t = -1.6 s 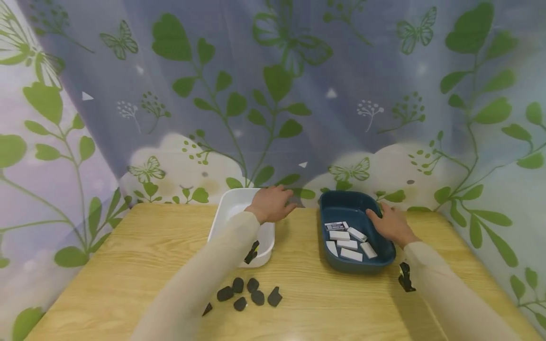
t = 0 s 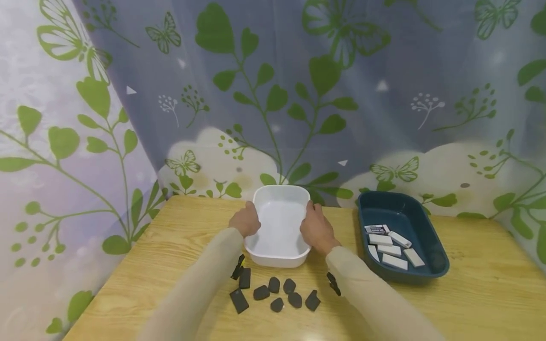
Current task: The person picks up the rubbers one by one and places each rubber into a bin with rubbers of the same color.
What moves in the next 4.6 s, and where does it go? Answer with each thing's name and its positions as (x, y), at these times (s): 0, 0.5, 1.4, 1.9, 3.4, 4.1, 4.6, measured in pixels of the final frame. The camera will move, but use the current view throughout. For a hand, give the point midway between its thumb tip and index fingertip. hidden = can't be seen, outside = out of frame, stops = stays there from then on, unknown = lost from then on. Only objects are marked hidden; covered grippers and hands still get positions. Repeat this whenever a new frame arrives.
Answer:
black notched rubber: (313, 301) (313, 301) (312, 300) (290, 241) (277, 226) stops
right hand: (308, 207) (299, 217) (309, 295) (288, 242) (280, 222) (290, 296) (291, 299)

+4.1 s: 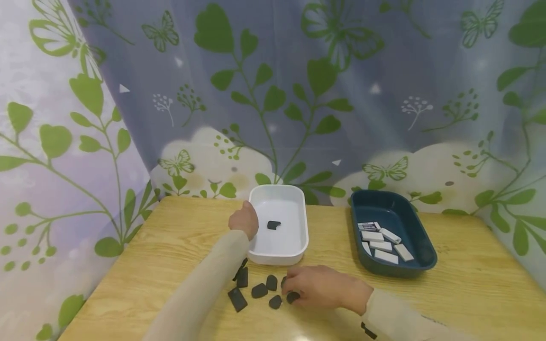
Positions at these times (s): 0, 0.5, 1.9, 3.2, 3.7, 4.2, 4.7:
black oval rubber: (293, 297) (293, 299) (281, 223) (282, 228) stops
black rounded rubber: (284, 282) (284, 282) (284, 282) (284, 282) (287, 284) (288, 289) (288, 270)
right hand: (289, 293) (289, 296) (281, 226) (284, 268) (286, 284) (286, 284) (285, 269)

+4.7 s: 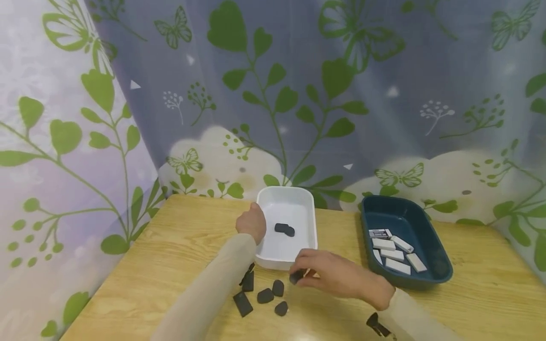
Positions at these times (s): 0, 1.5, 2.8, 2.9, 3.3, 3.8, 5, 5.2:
black rounded rubber: (297, 276) (293, 224) stops
small black rounded rubber: (282, 309) (282, 309) (282, 309) (282, 309) (285, 312) (283, 308) (283, 232) (282, 232)
right hand: (293, 275) (291, 221) (281, 285) (281, 296) (281, 309) (281, 303) (280, 233) (279, 233)

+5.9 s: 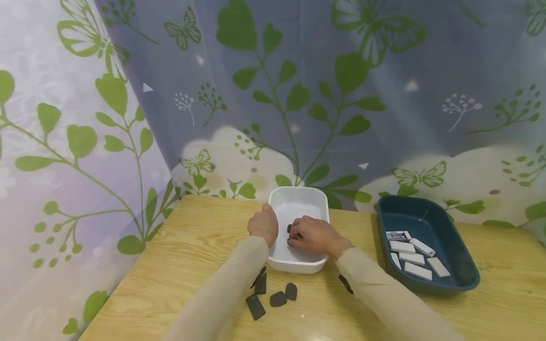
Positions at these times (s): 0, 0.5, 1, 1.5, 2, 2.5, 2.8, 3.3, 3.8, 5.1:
black arch-shaped rubber: (291, 292) (291, 292) (291, 292) (292, 294) (298, 292) (305, 231) (304, 236) (303, 240) stops
left hand: (270, 213) (269, 213) (270, 212) (269, 212) (269, 213) (268, 213) (269, 213) (269, 213) (269, 214) (248, 241)
right hand: (290, 239) (292, 232) (292, 284) (291, 291) (295, 287) (303, 231) (301, 236) (301, 242) (300, 226) (322, 208)

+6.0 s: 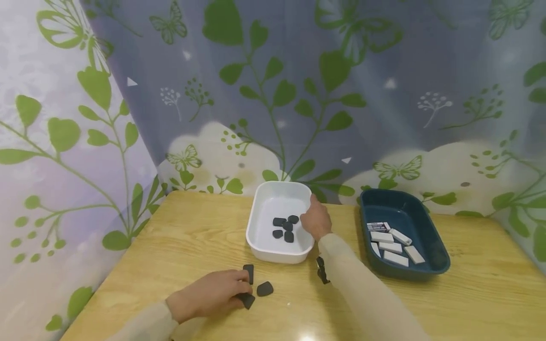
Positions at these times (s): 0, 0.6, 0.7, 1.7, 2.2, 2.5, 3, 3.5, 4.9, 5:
black rectangular rubber: (245, 299) (259, 239) (265, 218) (274, 215) stops
left hand: (248, 295) (263, 238) (268, 220) (272, 211) (275, 208) (248, 206) (249, 263) (246, 266) (273, 217) (274, 217)

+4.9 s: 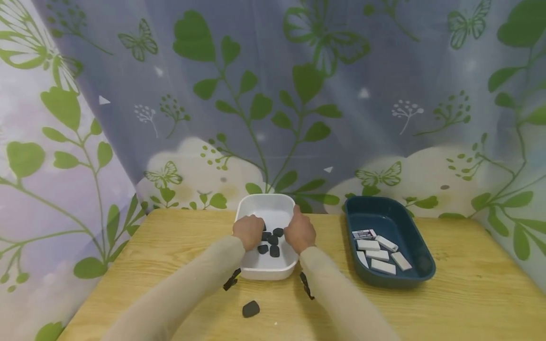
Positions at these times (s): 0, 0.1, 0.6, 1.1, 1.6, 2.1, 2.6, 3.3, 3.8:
wide black rounded rubber: (251, 309) (251, 309) (251, 309) (251, 309) (251, 309) (253, 308) (253, 218) (274, 210) hidden
left hand: (258, 230) (259, 230) (258, 230) (250, 256) (253, 304) (251, 301) (255, 218) (275, 208) unknown

